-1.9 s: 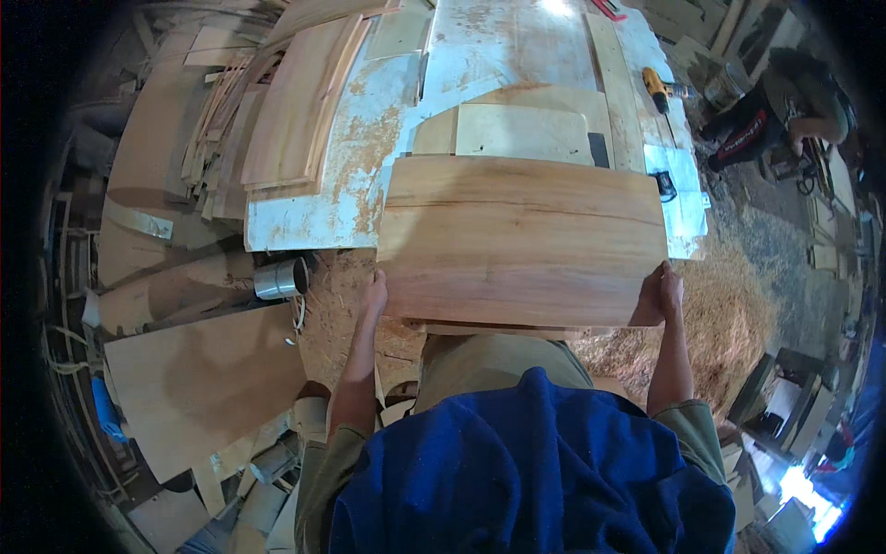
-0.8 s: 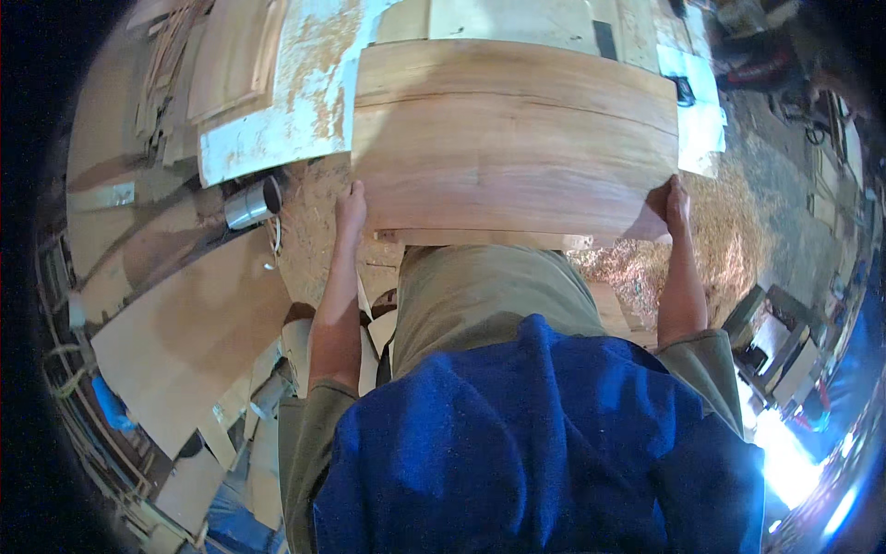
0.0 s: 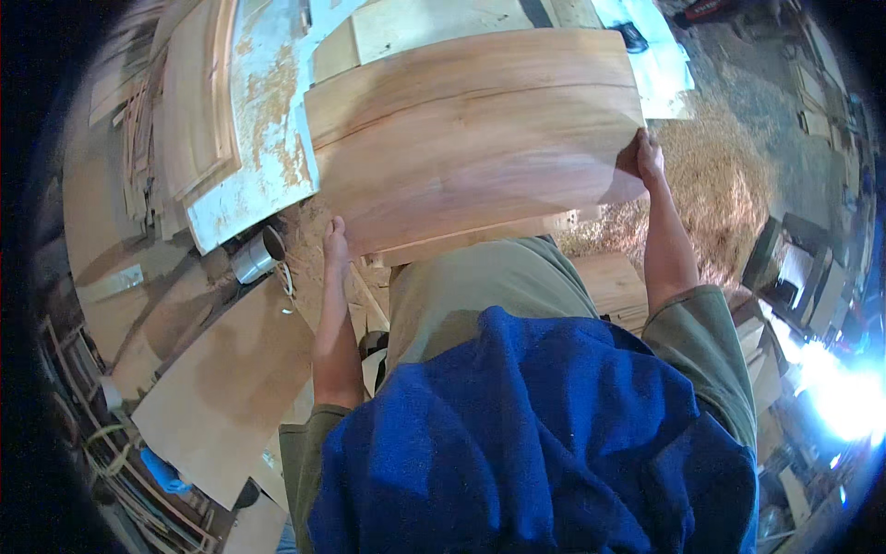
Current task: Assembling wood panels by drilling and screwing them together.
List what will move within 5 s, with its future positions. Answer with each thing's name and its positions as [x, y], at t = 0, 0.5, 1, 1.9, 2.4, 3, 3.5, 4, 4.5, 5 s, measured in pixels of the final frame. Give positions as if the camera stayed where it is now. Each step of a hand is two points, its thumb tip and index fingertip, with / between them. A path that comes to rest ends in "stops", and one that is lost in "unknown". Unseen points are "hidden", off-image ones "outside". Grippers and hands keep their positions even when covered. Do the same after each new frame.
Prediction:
wide reddish wood panel: [478, 138] [474, 128] [481, 131] [481, 144] [487, 151] [482, 126] [476, 99] [479, 140] stops
left hand: [335, 218]/[342, 214] [327, 211]/[335, 209] [329, 223]/[336, 218] [347, 223]/[352, 220] [354, 231]/[356, 227] [355, 212]/[351, 213] [453, 135]/[442, 112] [484, 102]/[467, 77] [503, 119]/[487, 94] [507, 109]/[492, 81]
right hand: [640, 126]/[637, 132] [635, 115]/[636, 130] [635, 125]/[636, 137] [646, 136]/[643, 149] [642, 142]/[641, 154] [642, 136]/[645, 137] [618, 95]/[636, 86] outside outside outside

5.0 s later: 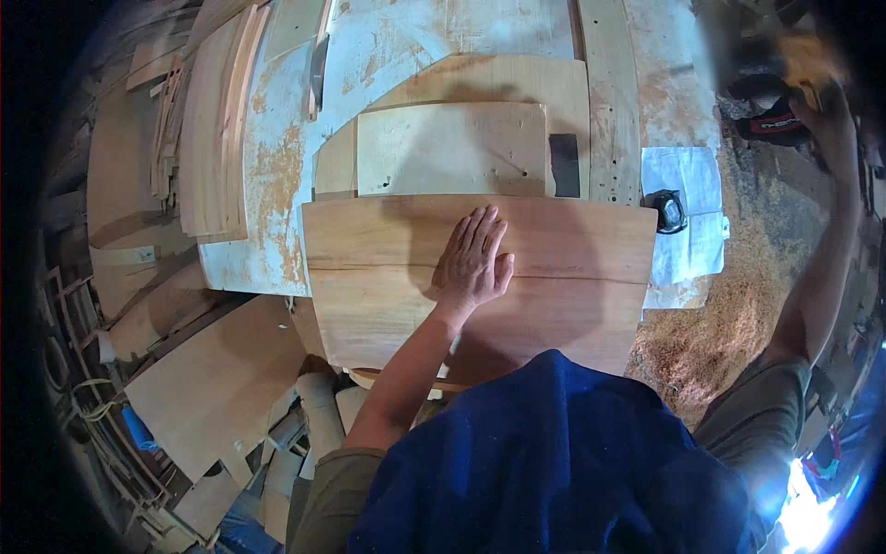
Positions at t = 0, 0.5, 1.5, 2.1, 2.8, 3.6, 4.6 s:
orange and black cordless drill: [810, 72] [545, 227] [397, 156] [293, 189] [185, 299] [165, 320] [181, 308]
dark screw: [521, 172] [521, 172] [529, 160] [526, 150] [506, 153] hidden hidden
dark screw: [386, 184] [386, 184] [386, 184] [386, 184] [386, 184] [400, 182] [409, 163]
left hand: [509, 256]/[503, 222] [540, 178]/[531, 150] [549, 169]/[554, 156] [542, 158]/[547, 139] [530, 153]/[530, 132] [439, 173]/[436, 165] [429, 159]/[426, 155]
right hand: [796, 99]/[803, 80] [630, 264]/[636, 240] [579, 191]/[591, 177] [550, 172]/[559, 166] [537, 174]/[546, 163] [425, 220]/[433, 196] [383, 194]/[393, 182]

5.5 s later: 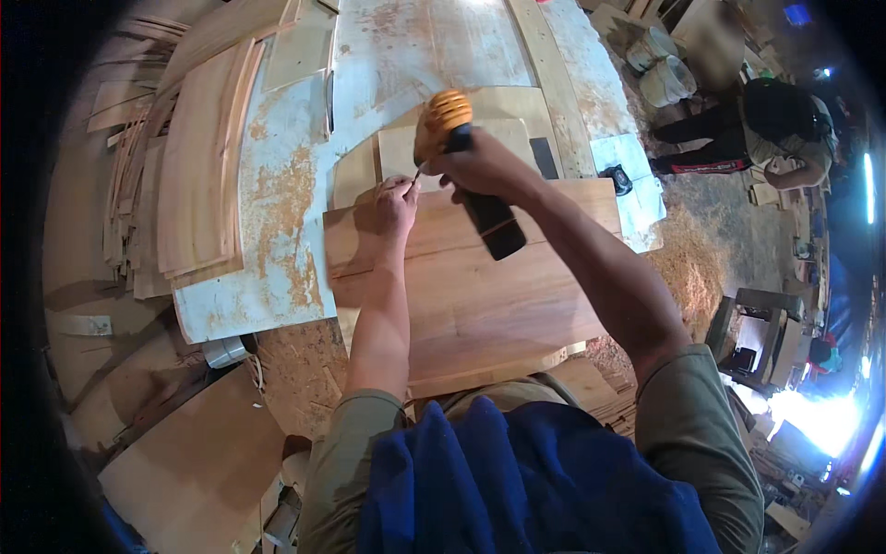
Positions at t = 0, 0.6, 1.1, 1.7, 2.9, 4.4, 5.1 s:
wide reddish wood panel: [473, 281] [473, 281] [473, 281] [473, 281] [473, 281] [483, 266] [489, 262]
orange and black cordless drill: [454, 138] [606, 156] [609, 147] [593, 118] [604, 137] [599, 150] [599, 150]
dark screw: [413, 183] hidden hidden hidden [411, 202] stops
left hand: [416, 183]/[413, 181] [408, 183]/[407, 180] [408, 182]/[407, 182] [406, 179]/[403, 177] [367, 326]/[339, 316] [346, 334]/[352, 331] [363, 340]/[367, 341]
right hand: [430, 170]/[436, 163] [575, 168]/[574, 164] [575, 162]/[576, 159] [539, 136]/[549, 137] [595, 149]/[607, 115] [608, 303]/[600, 303] [615, 299]/[600, 297]

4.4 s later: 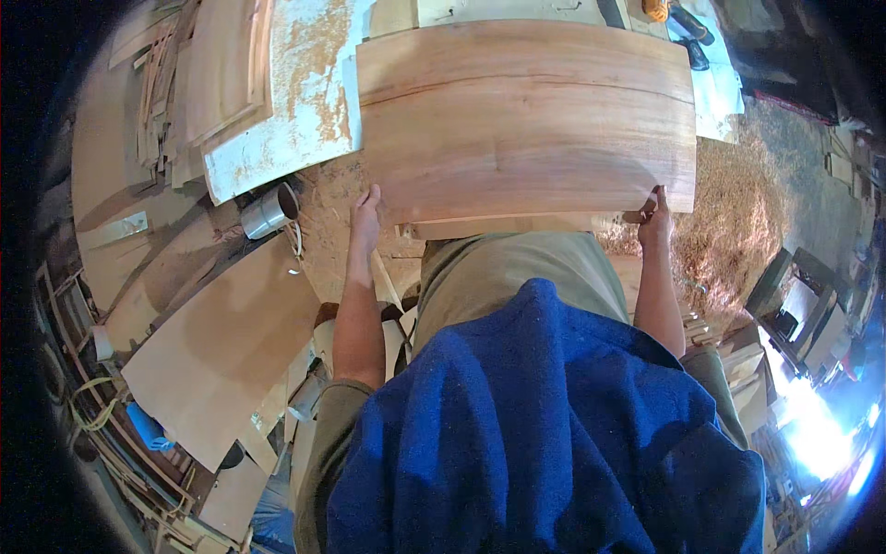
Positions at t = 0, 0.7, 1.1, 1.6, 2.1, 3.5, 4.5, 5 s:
wide reddish wood panel: [530, 122] [523, 129] [537, 141] [529, 131] [511, 132] [518, 143] [512, 144] [525, 141]
left hand: [379, 186]/[386, 184] [397, 193]/[402, 195] [407, 198]/[406, 196] [414, 196]/[413, 194] [427, 181]/[417, 170] [443, 198]/[427, 176] [445, 200]/[432, 176] [434, 194]/[423, 180]
right hand: [662, 188]/[654, 187] [670, 188]/[655, 182] [669, 208]/[658, 204] [680, 217]/[667, 218] [693, 237]/[676, 229] [704, 247]/[686, 241] [701, 239]/[685, 232] [696, 250]/[682, 243]

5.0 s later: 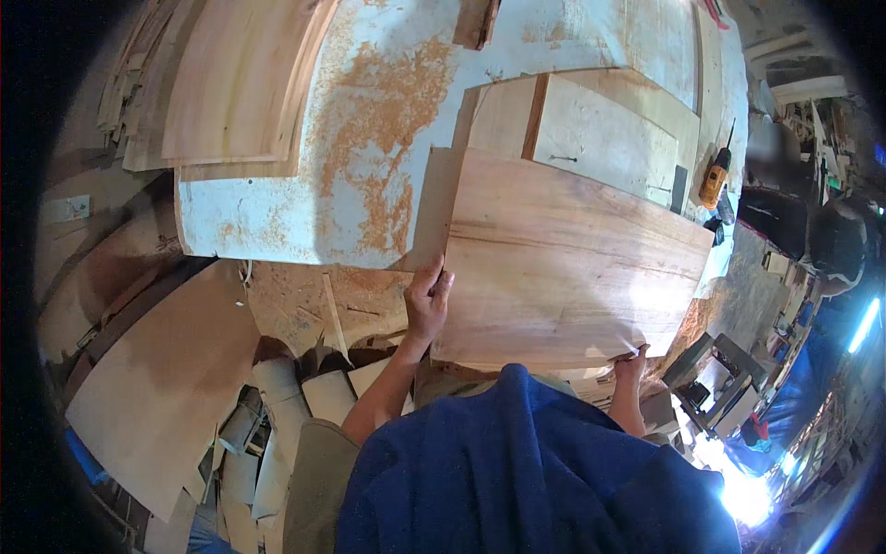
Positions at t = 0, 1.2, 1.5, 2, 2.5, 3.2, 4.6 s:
wide reddish wood panel: [574, 267] [577, 256] [574, 231] [565, 226] [568, 232] [570, 234] [578, 246]
left hand: [449, 272]/[439, 252] [455, 257]/[441, 241] [463, 228]/[431, 199] [434, 229]/[388, 198] [409, 244]/[399, 239] [426, 243]/[408, 233] [570, 164]/[586, 151]
right hand: [646, 343]/[635, 333] [644, 325]/[635, 319] [637, 296]/[628, 291] [627, 287]/[616, 288] [632, 290]/[622, 287] [636, 296]/[626, 290] [653, 304]/[671, 306]

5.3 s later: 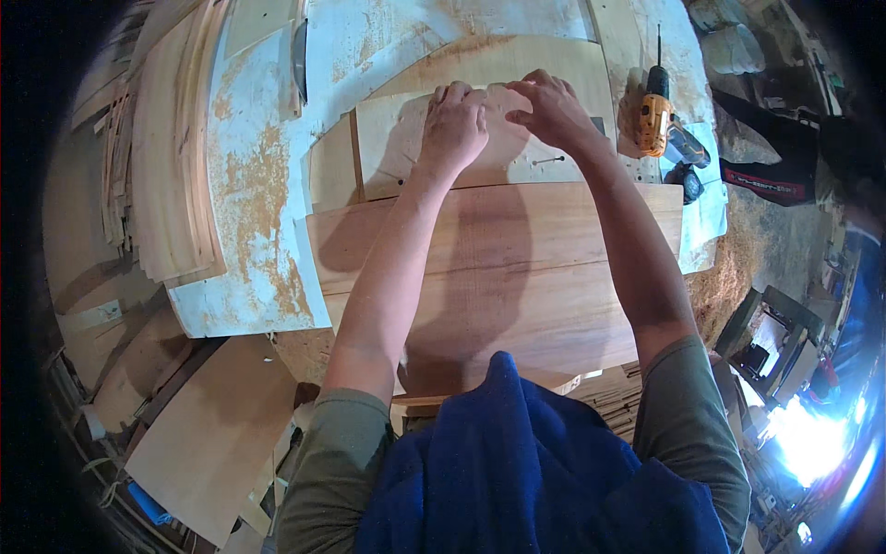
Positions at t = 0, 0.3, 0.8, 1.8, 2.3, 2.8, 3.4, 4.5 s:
wide reddish wood panel: [501, 284] [501, 284] [501, 284] [501, 284] [501, 284] [501, 284] [584, 241] [523, 293]
left hand: [479, 110]/[482, 95] [480, 97]/[477, 79] [492, 107]/[486, 92] [521, 45]/[509, 37] [522, 7]/outside [507, 4]/outside [492, 7]/outside [512, 103]/[505, 93]
right hand: [514, 116]/[512, 83] [518, 111]/[508, 76] [515, 120]/[509, 91] [534, 479]/[519, 476] [543, 344]/[524, 363] [612, 326]/[592, 338] [658, 293]/[647, 298] [724, 206]/[751, 177]

